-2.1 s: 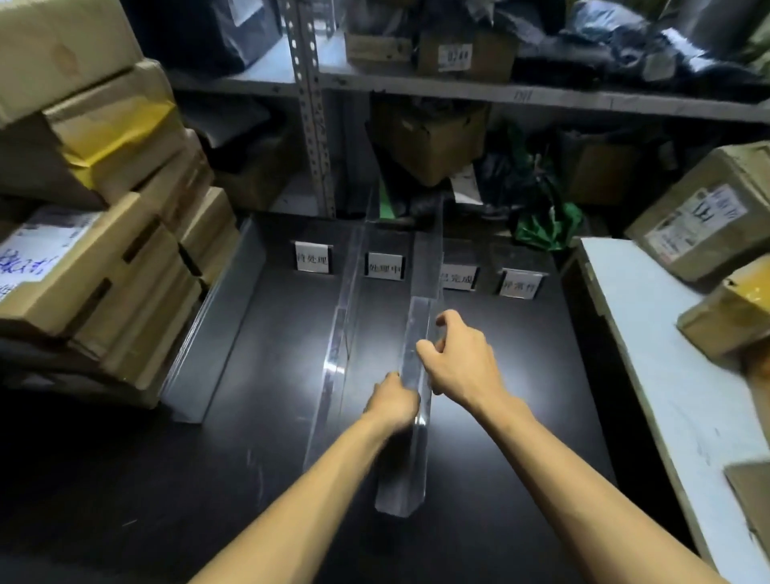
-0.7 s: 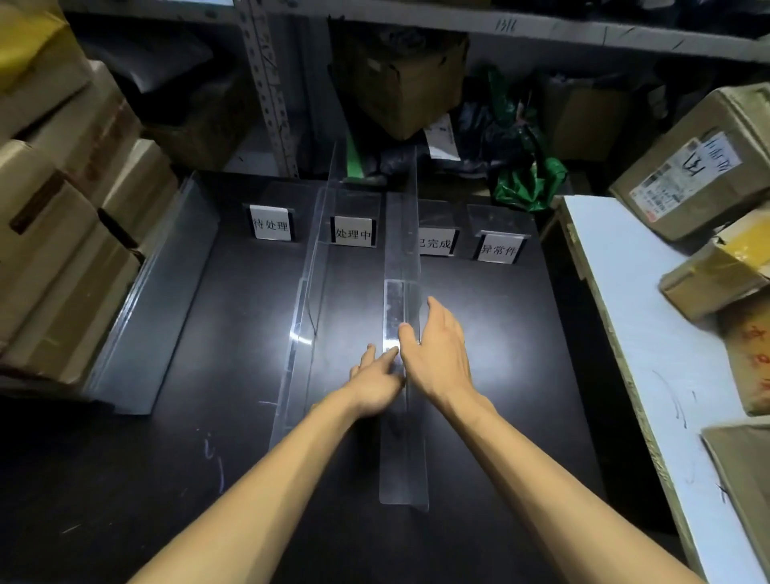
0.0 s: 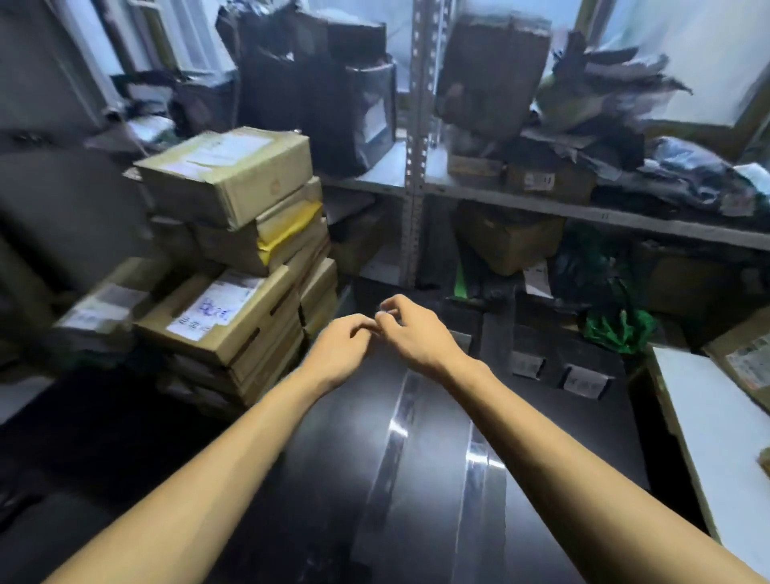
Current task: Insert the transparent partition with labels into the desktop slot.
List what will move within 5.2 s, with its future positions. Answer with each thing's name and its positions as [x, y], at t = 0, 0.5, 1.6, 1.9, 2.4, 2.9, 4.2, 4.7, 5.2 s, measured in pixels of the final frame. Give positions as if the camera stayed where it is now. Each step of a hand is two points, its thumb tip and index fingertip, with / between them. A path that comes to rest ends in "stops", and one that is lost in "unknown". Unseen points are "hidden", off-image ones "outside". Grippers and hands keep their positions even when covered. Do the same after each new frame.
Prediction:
clear plastic partition: hidden [313, 361] [306, 360] [344, 361] [465, 411] [519, 375] [560, 386] [565, 384] [553, 406]
left hand: [362, 334]/[386, 333] [315, 363]/[313, 340] [305, 343]/[307, 305] [364, 358]/[372, 315] [455, 390]/[446, 388] [516, 341]/[513, 344] [572, 376]/[581, 383] [573, 375]/[578, 379] [562, 397]/[572, 409]
right hand: [379, 312]/[380, 309] [311, 331]/[327, 331] [313, 313]/[322, 325] [372, 319]/[382, 330] [510, 358]/[512, 370] [551, 307]/[548, 296] [588, 348]/[588, 328] [599, 348]/[590, 338] [582, 365]/[575, 357]

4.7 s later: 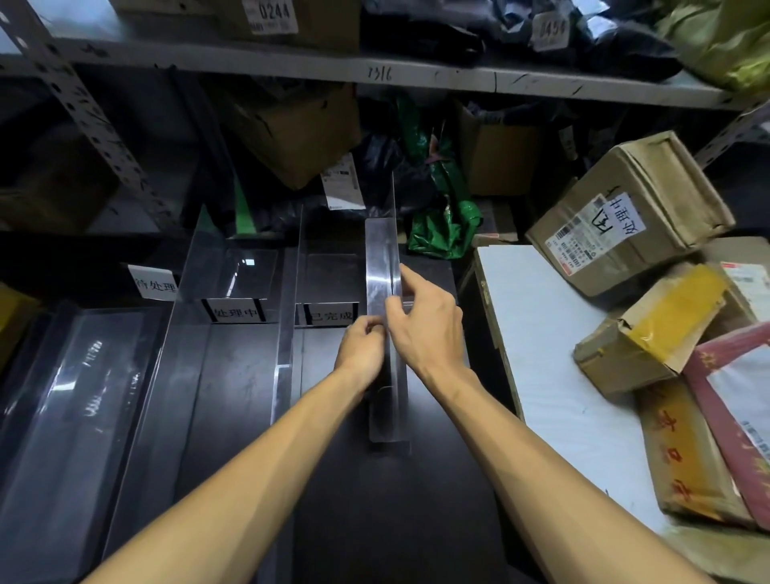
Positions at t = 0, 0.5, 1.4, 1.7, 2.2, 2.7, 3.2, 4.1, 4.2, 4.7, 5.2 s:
clear plastic partition: [386, 328] [382, 351] [385, 343] stops
clear plastic partition: hidden hidden hidden hidden hidden outside [46, 453] outside [24, 415] [318, 428] [380, 530]
left hand: [382, 325]/[392, 325] [379, 351]/[394, 358] [392, 347]/[401, 333] [395, 346]/[409, 343] [292, 324]/[318, 318] outside [10, 466]/outside outside/[1, 385] [15, 402]/[12, 362] [315, 412]/[304, 353] [383, 535]/[377, 460]
right hand: [395, 294]/[386, 278] [388, 313]/[383, 300] [390, 315]/[400, 279] [384, 328]/[407, 290] [280, 290]/[287, 258] outside/[8, 353] [57, 414]/[125, 384] [2, 353]/outside [18, 344]/[14, 335] [360, 359]/[353, 348] [399, 482]/[400, 478]

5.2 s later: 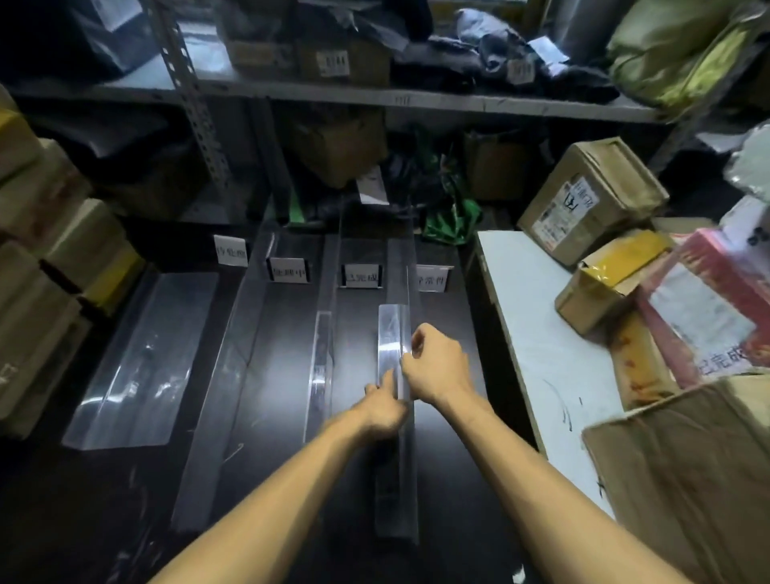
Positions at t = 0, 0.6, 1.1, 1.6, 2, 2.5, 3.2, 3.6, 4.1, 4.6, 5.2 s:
clear plastic partition: [397, 415] [407, 431] [410, 428] [416, 428] [407, 387] stops
clear plastic partition: [144, 359] [144, 359] [144, 359] [144, 359] [144, 359] [144, 359] [159, 359] [133, 371] [108, 380] [94, 383] [73, 308]
left hand: [400, 403]/[396, 366] [403, 429]/[414, 400] [407, 434]/[420, 407] [409, 433]/[418, 400] [386, 366]/[390, 340] [154, 304]/[183, 296] [108, 359]/[115, 353] [93, 362]/[94, 371] [104, 383]/[110, 379] [91, 361]/[116, 366] [78, 268]/[111, 288]
right hand: [413, 355]/[413, 352] [413, 365]/[418, 342] [418, 370]/[418, 344] [419, 377]/[424, 350] [389, 328]/[399, 303] [161, 275]/[174, 267] [170, 347]/[203, 336] [170, 334]/[184, 325] [113, 340]/[114, 331] [76, 334]/[76, 327] [49, 233]/[68, 231]

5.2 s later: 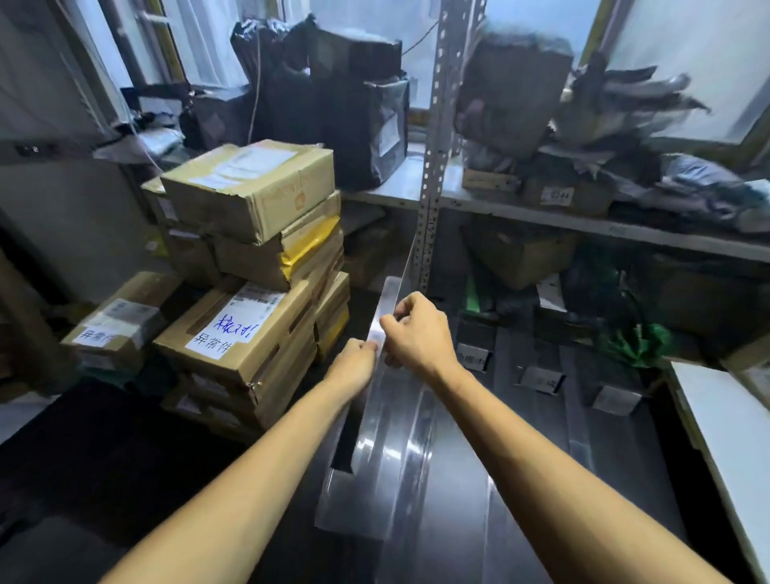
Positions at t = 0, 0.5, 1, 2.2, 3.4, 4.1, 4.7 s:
clear plastic partition: [375, 373] [583, 401] [698, 415] [673, 439] [691, 443] hidden hidden
clear plastic partition: [355, 488] [355, 488] [355, 488] [355, 488] [355, 488] [355, 488] [370, 443]
left hand: [372, 339]/[378, 355] [597, 368]/[583, 385] [688, 388]/[702, 403] [684, 428]/[685, 440] [699, 416]/[701, 428] [448, 353]/[460, 359] [343, 398]/[338, 390]
right hand: [391, 321]/[398, 320] [624, 331]/[624, 334] [738, 358]/[726, 350] [705, 398]/[697, 394] [707, 379]/[710, 370] [486, 340]/[481, 346] [372, 383]/[383, 375]

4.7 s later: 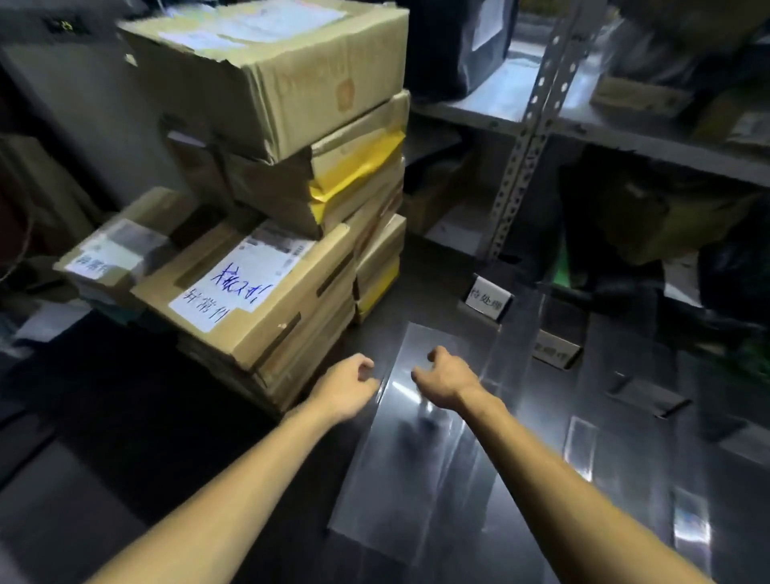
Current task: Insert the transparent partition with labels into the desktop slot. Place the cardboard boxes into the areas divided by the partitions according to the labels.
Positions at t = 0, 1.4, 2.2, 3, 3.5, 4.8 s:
clear plastic partition: [403, 440] [598, 450] outside outside outside outside
left hand: [377, 380]/[373, 366] [615, 384]/[609, 393] outside outside outside [587, 476]/[594, 456]
right hand: [416, 368]/[430, 357] outside outside outside outside [674, 476]/[672, 499]

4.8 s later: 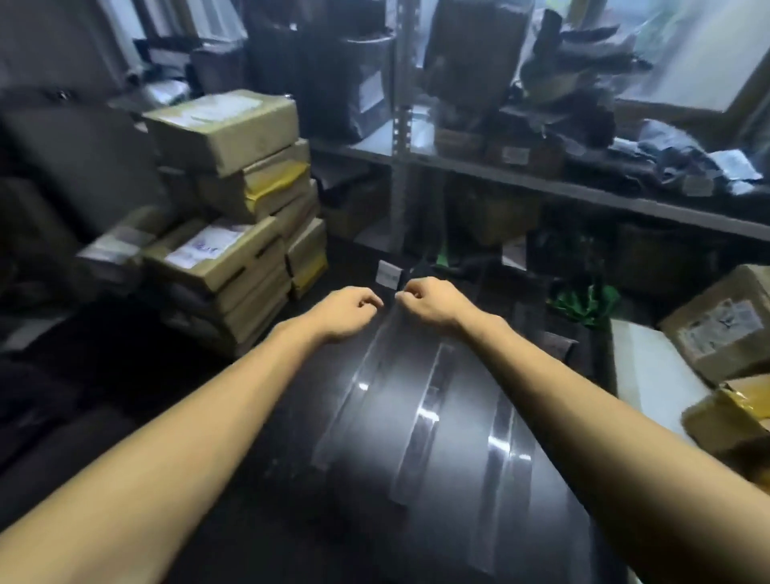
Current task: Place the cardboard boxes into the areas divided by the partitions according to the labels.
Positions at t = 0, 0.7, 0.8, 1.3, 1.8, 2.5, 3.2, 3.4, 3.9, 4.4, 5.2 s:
tan cardboard box with white labels: [223, 129] [223, 129] [223, 129] [230, 133] [225, 115] [367, 175] [552, 284] [599, 300] [601, 335] [610, 349] [572, 392]
left hand: [371, 307]/[384, 307] [143, 187]/[164, 177] [121, 152]/[135, 134] [182, 114]/[189, 113] [173, 87]/[173, 97] [311, 130]/[338, 158] [507, 248]/[526, 273] [556, 266]/[572, 290] [582, 310]/[574, 313] [582, 331]/[575, 320] [584, 363]/[574, 369]
right hand: [396, 293]/[405, 310] [211, 173]/[227, 182] [213, 149]/[240, 149] [220, 103]/[272, 119] [234, 105]/[237, 89] [381, 177]/[409, 151] [598, 294]/[617, 273] [646, 304]/[657, 284] [599, 330]/[654, 312] [585, 338]/[620, 319] [558, 381]/[576, 367]

